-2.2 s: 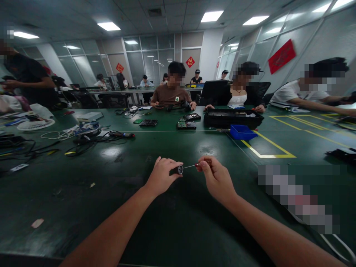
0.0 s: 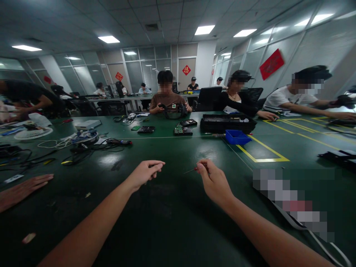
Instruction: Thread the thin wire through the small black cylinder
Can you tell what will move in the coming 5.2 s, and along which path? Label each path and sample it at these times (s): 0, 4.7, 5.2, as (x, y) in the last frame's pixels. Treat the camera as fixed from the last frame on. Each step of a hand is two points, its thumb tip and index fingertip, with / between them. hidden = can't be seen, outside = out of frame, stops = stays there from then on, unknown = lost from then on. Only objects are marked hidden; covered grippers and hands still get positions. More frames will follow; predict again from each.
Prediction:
left hand: (163, 167)/(165, 165) (54, 176)/(53, 171) (51, 174)/(51, 172)

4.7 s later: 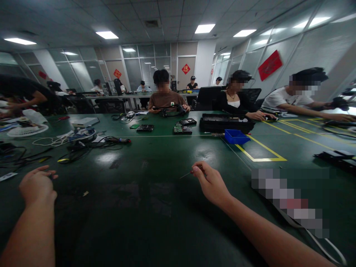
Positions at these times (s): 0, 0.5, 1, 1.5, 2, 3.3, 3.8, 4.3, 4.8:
small black cylinder: (51, 177) (50, 176) (54, 174) (134, 153) (172, 175) (173, 177) (172, 173) (176, 174) (174, 176)
left hand: (50, 174)/(49, 169) (47, 172)/(46, 170) (55, 171)/(53, 168) (142, 156)/(136, 146) (176, 182)/(179, 168) (178, 182)/(181, 172) (176, 178)/(178, 167) (178, 180)/(180, 168) (178, 181)/(180, 169)
right hand: (195, 167)/(192, 170) (194, 167)/(192, 170) (194, 167)/(191, 170) (196, 167)/(192, 169) (205, 165)/(200, 165) (196, 168)/(190, 164) (197, 165)/(193, 166) (202, 161)/(197, 165) (197, 166)/(195, 167)

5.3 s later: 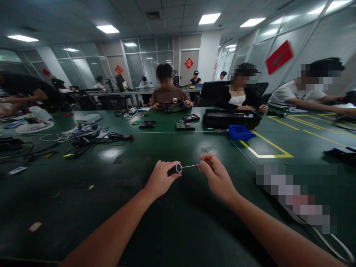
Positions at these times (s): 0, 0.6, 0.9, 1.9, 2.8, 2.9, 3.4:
small black cylinder: (175, 170) (176, 169) (175, 169) (176, 172) (166, 157) (168, 159) hidden
thin metal wire tool with red handle: (191, 166) (192, 166) (191, 166) (192, 168) (199, 163) (199, 165) (196, 166)
left hand: (180, 174)/(182, 163) (179, 174)/(182, 163) (179, 174)/(181, 163) (180, 176)/(182, 167) (171, 158)/(172, 156) (177, 158)/(176, 161) (185, 175)/(183, 173)
right hand: (200, 161)/(198, 159) (205, 157)/(200, 162) (199, 161)/(196, 164) (201, 161)/(199, 166) (204, 159)/(203, 159) stops

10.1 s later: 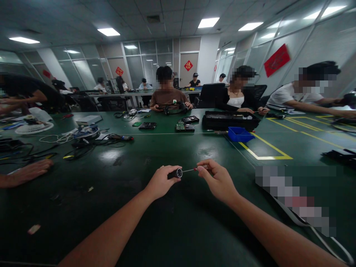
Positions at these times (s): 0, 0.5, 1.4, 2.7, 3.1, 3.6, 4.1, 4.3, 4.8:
right hand: (198, 167)/(196, 167) (198, 167)/(192, 164) (203, 159)/(198, 162) (202, 163)/(198, 166) (203, 157)/(201, 163) (202, 160)/(199, 163) (200, 164)/(197, 168) (201, 163)/(199, 161) (203, 159)/(200, 163)

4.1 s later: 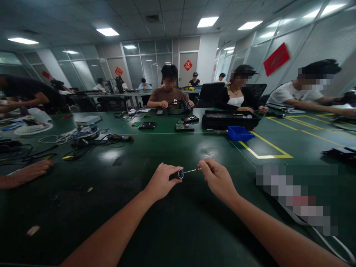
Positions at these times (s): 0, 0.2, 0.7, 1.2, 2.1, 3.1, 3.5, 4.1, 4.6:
right hand: (200, 163)/(197, 168) (201, 162)/(199, 160) (203, 158)/(200, 162) (201, 160)/(198, 164) (203, 157)/(200, 161) (202, 160)/(199, 164) (200, 164)/(195, 171) (200, 163)/(196, 161) (204, 156)/(202, 163)

